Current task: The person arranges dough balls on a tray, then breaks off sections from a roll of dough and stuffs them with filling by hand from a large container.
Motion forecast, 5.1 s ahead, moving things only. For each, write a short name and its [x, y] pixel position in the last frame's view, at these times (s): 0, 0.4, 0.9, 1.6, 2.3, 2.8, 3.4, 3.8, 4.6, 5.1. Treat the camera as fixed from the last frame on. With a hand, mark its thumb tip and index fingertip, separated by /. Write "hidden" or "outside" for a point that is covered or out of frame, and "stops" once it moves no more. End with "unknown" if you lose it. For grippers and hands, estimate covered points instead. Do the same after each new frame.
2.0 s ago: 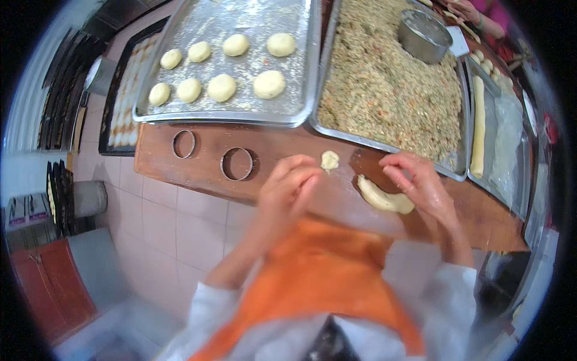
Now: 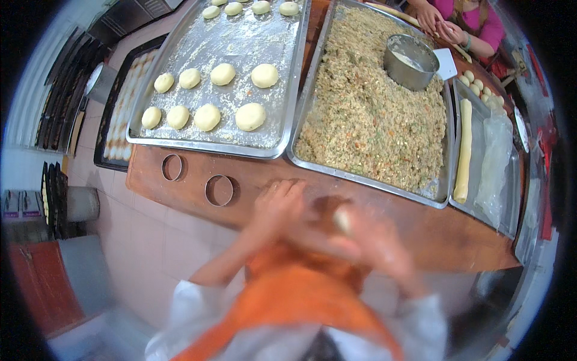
round dough piece: hidden hidden hidden hidden [298, 206] [297, 207] [320, 190] [335, 188] [370, 134] [363, 132]
short section of dough: [343, 220] [373, 215] stops
left hand: [297, 196]/[300, 183] [305, 212]/[303, 179] [310, 213]/[307, 181] [317, 217]/[309, 179] [289, 203]/[295, 181] [296, 212]/[302, 195] [314, 173]/[335, 169] [329, 166]/[348, 162] [363, 119]/[368, 103] [348, 99]/[368, 104]
right hand: [339, 239]/[340, 220] [366, 147]/[363, 128] [321, 148]/[318, 125] [339, 143]/[333, 131] [324, 123]/[329, 124] [359, 145]/[358, 126] [370, 112]/[372, 116] [387, 103]/[382, 119] [379, 148]/[380, 126] [371, 146]/[376, 128]

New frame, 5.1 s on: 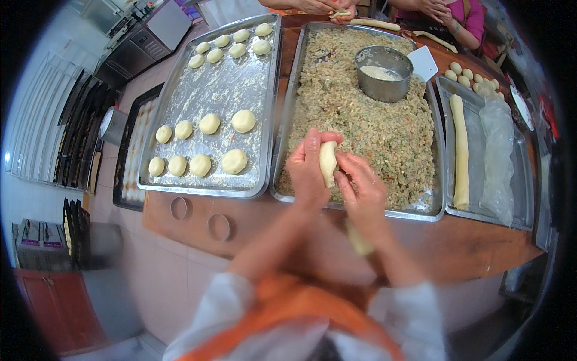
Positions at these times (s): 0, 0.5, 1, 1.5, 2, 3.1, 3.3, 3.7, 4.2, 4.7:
round dough piece: [328, 162] [329, 170] [343, 172] [341, 172] [348, 195] [332, 205] [331, 205] [329, 208] [327, 212] [323, 219]
left hand: [308, 134]/[332, 133] [312, 145]/[327, 142] [327, 151]/[345, 151] [322, 147]/[347, 150] [356, 196]/[363, 177] [322, 204]/[330, 196] [316, 203]/[329, 200] [319, 207]/[330, 202] [325, 224]/[329, 195] [332, 235]/[330, 209]
right hand: [338, 174]/[340, 156] [337, 179]/[334, 165] [341, 167]/[350, 139] [331, 189]/[341, 143] [339, 209]/[335, 158] [325, 192]/[332, 186] [326, 196]/[334, 188] [320, 202]/[330, 188] [323, 211]/[315, 182] [341, 212]/[312, 198]

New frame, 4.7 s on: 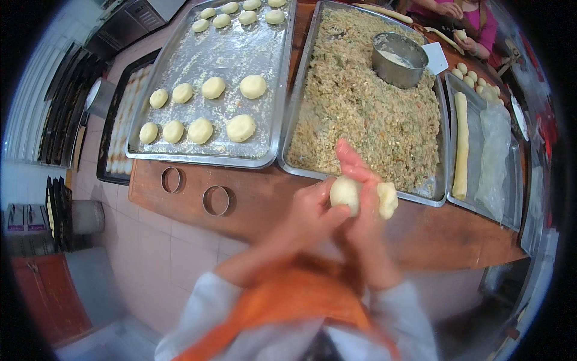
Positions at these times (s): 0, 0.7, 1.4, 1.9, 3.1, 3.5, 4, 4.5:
round dough piece: [347, 194] [345, 196] [339, 204] [328, 196] [312, 192] [315, 191] [307, 187] [294, 168]
left hand: [354, 211]/[348, 185] [347, 214]/[337, 183] [340, 212]/[333, 182] [318, 193]/[331, 180] [293, 171]/[305, 164] [315, 196]/[318, 176] [313, 196]/[311, 172] [278, 221]/[277, 194]
right hand: [372, 186]/[341, 169] [358, 175]/[330, 173] [352, 175]/[327, 183] [335, 183]/[329, 160] [331, 206]/[332, 183] [337, 208]/[337, 198] [339, 202]/[345, 186] [369, 195]/[375, 186]

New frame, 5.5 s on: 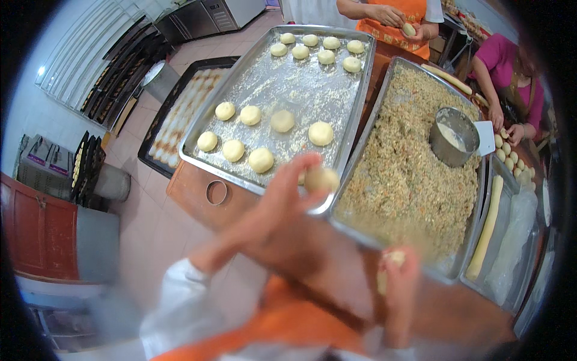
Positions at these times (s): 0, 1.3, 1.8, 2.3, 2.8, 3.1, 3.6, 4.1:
round dough piece: [322, 180] [334, 103] stops
short section of dough: [382, 282] [385, 279] [368, 271] [350, 280] hidden hidden hidden hidden
left hand: [323, 192]/[315, 161] [370, 273]/[381, 263] [365, 277]/[371, 262] [350, 273]/[360, 261] [318, 251]/[325, 238] [323, 273]/[331, 243] [335, 274]/[341, 238] [341, 275]/[347, 237]
right hand: [386, 259]/[394, 251] [391, 289]/[406, 277] [369, 285]/[381, 269] [344, 286]/[343, 277] [360, 296]/[366, 281] [386, 244]/[392, 222] [378, 202]/[375, 195] [382, 186]/[383, 187]

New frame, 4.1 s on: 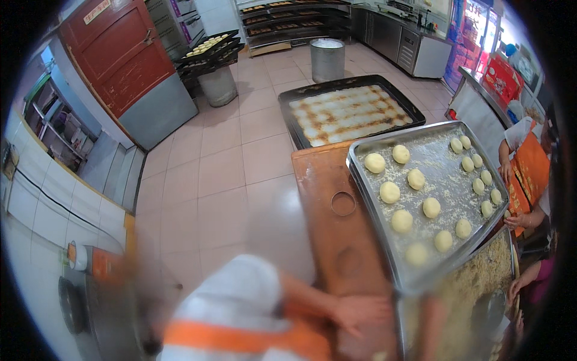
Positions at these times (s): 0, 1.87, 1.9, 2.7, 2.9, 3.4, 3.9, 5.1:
short section of dough: hidden [381, 336] [384, 335] [430, 312] [432, 315] [432, 332] [432, 328] [430, 334]
left hand: [358, 339]/[387, 317] [389, 326]/[397, 334] [394, 324]/[400, 333] [441, 298]/[444, 306] [442, 302]/[444, 308] [445, 320]/[453, 311] [452, 307]/[451, 316] [442, 314]/[445, 326]
right hand: [428, 304]/[428, 305] [458, 314]/[441, 323] [458, 316]/[442, 324] [439, 341]/[450, 334] [436, 340]/[449, 334] [431, 338]/[446, 325] [420, 335]/[434, 331] [433, 331]/[449, 321]

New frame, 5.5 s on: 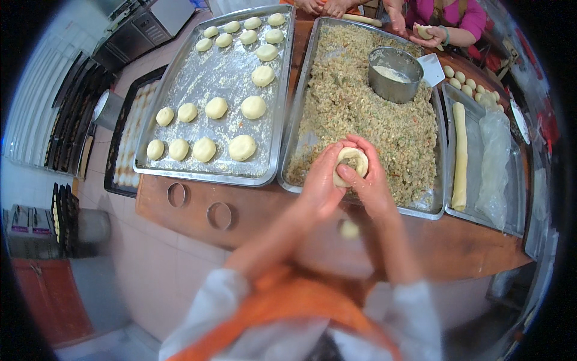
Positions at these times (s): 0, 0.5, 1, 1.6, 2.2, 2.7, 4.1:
short section of dough: [351, 166] [366, 133] [357, 156] [346, 194] [343, 206] [340, 216] [336, 221]
left hand: [335, 146]/[351, 145] [350, 116]/[359, 113] [343, 140]/[356, 141] [358, 200]/[368, 188] [330, 195]/[345, 190] [331, 221]/[336, 213] [330, 226]/[334, 206]
right hand: [344, 168]/[351, 137] [405, 115]/[395, 101] [348, 161]/[360, 128] [338, 207]/[338, 167] [323, 205]/[326, 187] [327, 204]/[332, 198] [344, 213]/[319, 199]

